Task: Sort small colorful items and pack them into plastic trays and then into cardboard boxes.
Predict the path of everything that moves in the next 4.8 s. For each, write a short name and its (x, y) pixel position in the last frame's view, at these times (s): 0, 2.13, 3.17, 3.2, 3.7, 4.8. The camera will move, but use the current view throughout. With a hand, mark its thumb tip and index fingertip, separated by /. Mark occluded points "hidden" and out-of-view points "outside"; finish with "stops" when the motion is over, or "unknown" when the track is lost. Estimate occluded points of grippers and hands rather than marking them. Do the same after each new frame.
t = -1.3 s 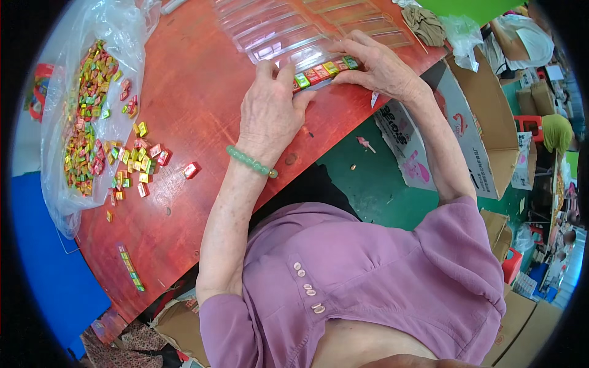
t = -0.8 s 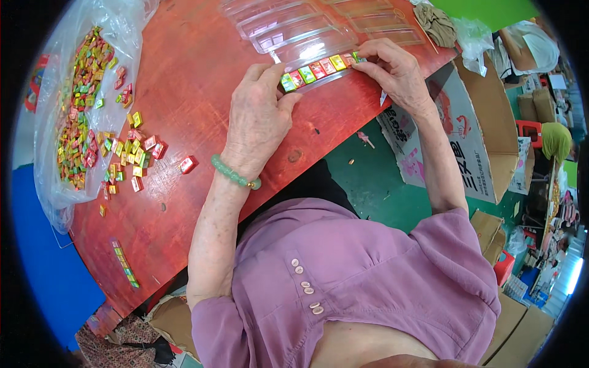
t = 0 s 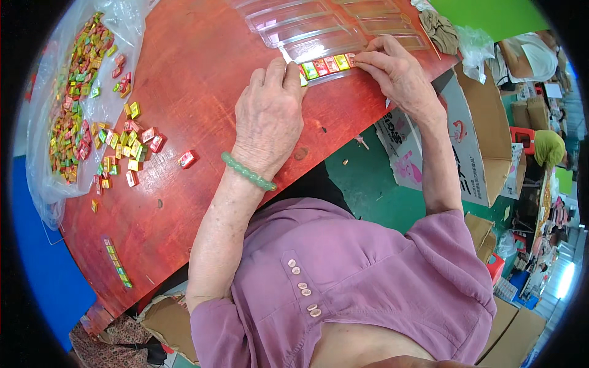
clear plastic tray with a row of candies: (326, 67) (221, 193) (121, 261) stops
clear plastic tray: hidden (310, 46) (310, 46) (310, 46) (303, 53) (262, 100)
green wrapped candy: hidden (217, 222) hidden hidden (154, 206) (184, 208)
red wrapped candy: hidden (154, 146) (154, 146) (154, 146) (154, 146) (171, 175)
left hand: (301, 90)/(292, 68) (217, 229)/(202, 209) (125, 248)/(114, 247) (123, 246)/(112, 245) (155, 209)/(140, 196) (186, 215)/(173, 199)
right hand: (365, 67)/(358, 57) (259, 184)/(246, 170) (214, 114)/(209, 91) (222, 97)/(219, 74) (275, 36)/(275, 9) (201, 178)/(177, 158)

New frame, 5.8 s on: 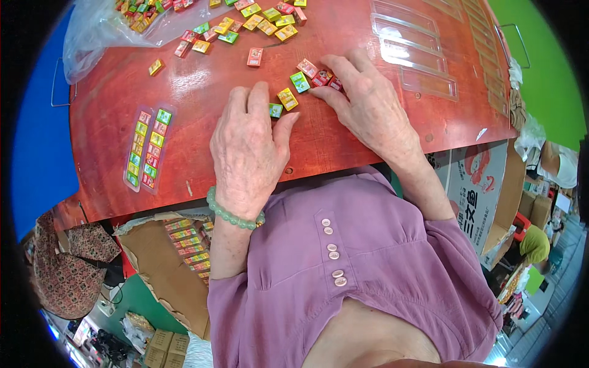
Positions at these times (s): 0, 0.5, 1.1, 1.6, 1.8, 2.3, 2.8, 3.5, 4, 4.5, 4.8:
green wrapped candy: (274, 110) (274, 108) (273, 105) (273, 113) (273, 114) hidden hidden (243, 123) (328, 112) hidden hidden
yellow wrapped candy: (288, 98) (283, 87) (283, 97) (283, 105) (283, 107) (270, 117) (258, 127) hidden hidden hidden hidden
green wrapped candy: (300, 82) (300, 82) (298, 99) (295, 101) (295, 101) (264, 124) (265, 121) (273, 121) (356, 116) (403, 90) (422, 80)
pink wrapped candy: (307, 68) (310, 67) (310, 90) (308, 95) (307, 94) (278, 119) (279, 114) (282, 113) (361, 112) (430, 79) (427, 80)
red wrapped candy: (336, 83) (334, 82) (332, 81) (332, 92) (333, 89) (319, 98) (305, 107) (307, 107) (380, 113) (444, 83) (442, 84)
red wrapped candy: (322, 77) (326, 62) (319, 81) (320, 92) (321, 91) (289, 115) (293, 110) (295, 109) (371, 112) (436, 81) (434, 81)
pink wrapped candy: (255, 57) (255, 57) (255, 57) (255, 57) (255, 57) (255, 57) (256, 65) hidden hidden hidden (458, 90)
left hand: (286, 115)/(266, 96) (281, 101)/(273, 82) (283, 110)/(278, 85) (290, 112)/(285, 89) (289, 112)/(286, 90) (262, 137)/(258, 113) (263, 136)/(255, 108) (276, 129)/(272, 101) (352, 120)/(353, 100) (424, 87)/(423, 72) (418, 94)/(420, 70)
right hand: (319, 87)/(327, 64) (333, 69)/(318, 50) (318, 97)/(306, 75) (317, 103)/(307, 82) (317, 103)/(306, 82) (289, 128)/(282, 105) (259, 72)/(256, 55) (307, 122)/(295, 92) (377, 123)/(379, 101) (439, 88)/(440, 73) (434, 92)/(438, 72)

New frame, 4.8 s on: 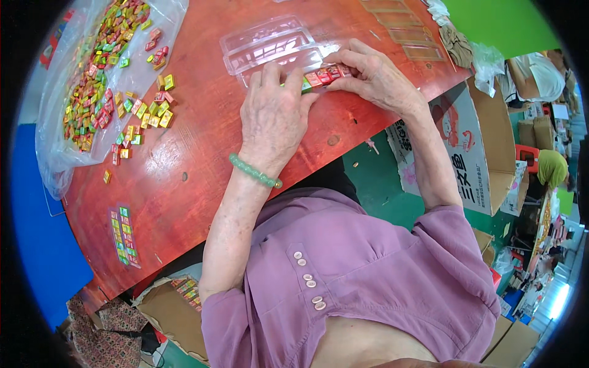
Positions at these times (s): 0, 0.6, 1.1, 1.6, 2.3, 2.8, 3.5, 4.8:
clear plastic tray: (308, 81) (310, 81) (279, 141) (161, 210) (134, 235) stops
clear plastic tray: (281, 63) (281, 63) (281, 63) (281, 63) (283, 77) stops
pink wrapped candy: (344, 70) hidden hidden hidden hidden (129, 209) stops
red wrapped candy: hidden hidden hidden hidden hidden hidden (154, 149) (205, 171)
yellow-green wrapped candy: hidden hidden hidden hidden hidden hidden (185, 89) (215, 119)
left hand: (312, 99)/(299, 75) (314, 135)/(285, 88) (289, 161)/(273, 128) (178, 216)/(164, 204) (162, 157)/(138, 144) (166, 141)/(137, 125) (146, 152)/(136, 146) (199, 191)/(188, 183)
right hand: (332, 85)/(327, 62) (345, 99)/(343, 74) (325, 134)/(316, 121) (254, 173)/(239, 162) (287, 76)/(282, 54) (184, 111)/(167, 100) (200, 128)/(186, 120) (247, 154)/(238, 140)

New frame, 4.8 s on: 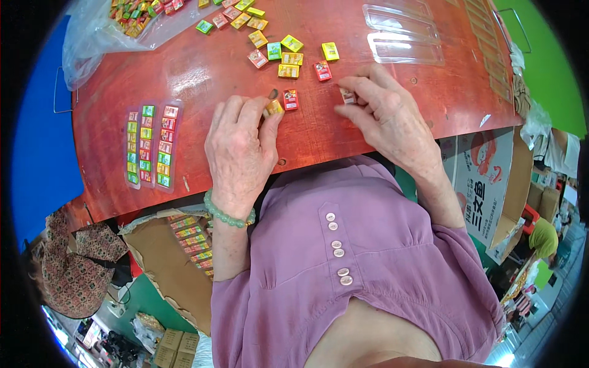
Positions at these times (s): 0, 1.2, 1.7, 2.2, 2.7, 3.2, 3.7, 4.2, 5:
red wrapped candy: (291, 99) (270, 83) (279, 83) (283, 76) (279, 79) (283, 89) (288, 100) (293, 112) (294, 115)
yellow wrapped candy: (288, 71) (288, 71) (288, 71) (288, 69) (287, 69) (290, 81) (298, 103) (305, 106) (309, 115)
red wrapped candy: (322, 71) (322, 71) (322, 71) (322, 71) (322, 71) (322, 71) (322, 71) (319, 92) (321, 101)
yellow wrapped candy: (293, 59) (293, 59) (293, 59) (293, 59) (293, 59) (309, 69) (342, 91) (331, 99) (334, 100)
yellow-green wrapped candy: (329, 52) (322, 76) (309, 52) (314, 58) (309, 54) (322, 63) (356, 89) (345, 100) hidden
left hand: (272, 118)/(265, 104) (272, 98)/(263, 76) (294, 91)/(271, 72) (289, 85)/(275, 68) (287, 89)/(277, 64) (289, 91)/(282, 75) (293, 117)/(291, 97) (299, 123)/(295, 91) (268, 124)/(270, 97)
right hand: (349, 101)/(345, 82) (335, 79)/(322, 63) (320, 55)/(311, 41) (318, 63)/(307, 49) (312, 63)/(291, 41) (320, 75)/(312, 56) (352, 100)/(352, 80) (336, 112)/(325, 77) (329, 111)/(326, 85)

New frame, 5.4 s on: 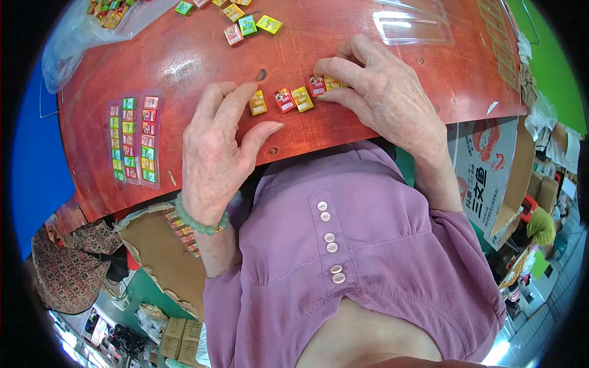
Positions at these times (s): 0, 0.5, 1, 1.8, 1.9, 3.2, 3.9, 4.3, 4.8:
clear plastic tray: (413, 29) (413, 29) (413, 29) (413, 29) (413, 29) (413, 29) (413, 29) (413, 29) (403, 21)
yellow wrapped candy: (257, 102) hidden hidden (273, 106) (272, 108) hidden (384, 48) hidden hidden
red wrapped candy: (284, 100) (286, 97) (288, 102) (286, 105) (285, 106) (407, 76) (419, 47) (401, 28) (397, 20)
yellow wrapped candy: (302, 99) (298, 95) (301, 97) (302, 99) (301, 101) (406, 77) (417, 49) (403, 29) (400, 21)
red wrapped candy: (317, 86) (314, 94) (316, 93) (317, 95) (317, 97) (419, 80) (429, 51) (414, 30) (410, 21)
yellow wrapped candy: (331, 83) (329, 92) (330, 88) (332, 90) (330, 91) (429, 83) (438, 54) (424, 31) (419, 20)
yellow-green wrapped candy: hidden hidden (344, 83) (347, 86) (345, 87) (433, 87) (442, 59) (434, 40) (424, 20)
left hand: (268, 123)/(253, 86) (294, 114)/(284, 79) (294, 112)/(284, 85) (292, 118)/(281, 88) (291, 119)/(280, 87) (382, 85)/(385, 62) (399, 62)/(396, 36) (391, 40)/(385, 23) (390, 35)/(381, 18)
right hand: (327, 94)/(322, 69) (329, 104)/(319, 77) (348, 107)/(332, 61) (335, 106)/(326, 74) (332, 106)/(324, 73) (413, 93)/(418, 66) (426, 62)/(428, 40) (413, 39)/(409, 19) (415, 38)/(423, 19)

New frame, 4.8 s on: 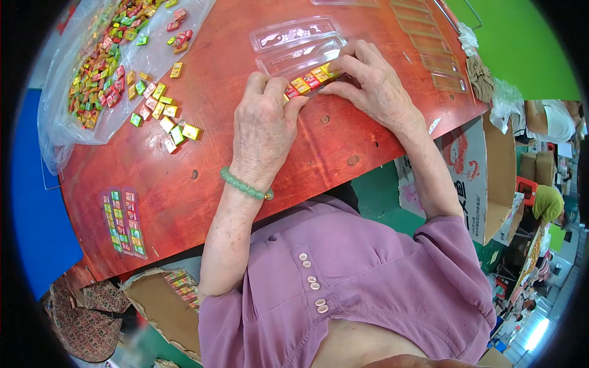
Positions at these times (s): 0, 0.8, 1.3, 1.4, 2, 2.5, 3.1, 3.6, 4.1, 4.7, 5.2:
clear plastic tray: (308, 81) (305, 76) (306, 74) (304, 75) (307, 76) (307, 74) (309, 74) (272, 128) (183, 193) (143, 206) (123, 210)
pink wrapped candy: hidden hidden hidden hidden hidden hidden hidden hidden (190, 164) (141, 181) (118, 183)
left hand: (299, 101)/(286, 88) (294, 94)/(279, 70) (292, 95)/(275, 65) (293, 95)/(276, 66) (294, 95)/(277, 61) (283, 97)/(274, 80) (282, 110)/(275, 94) (257, 165)/(243, 137) (196, 224)/(174, 212) (155, 213)/(138, 194) (133, 198)/(113, 183)
right hand: (328, 91)/(331, 68) (312, 132)/(304, 81) (299, 129)/(287, 76) (300, 128)/(288, 75) (296, 128)/(290, 72) (296, 133)/(292, 74) (297, 136)/(292, 75) (282, 194)/(259, 131) (239, 235)/(206, 186) (178, 156)/(158, 121) (230, 177)/(204, 132)

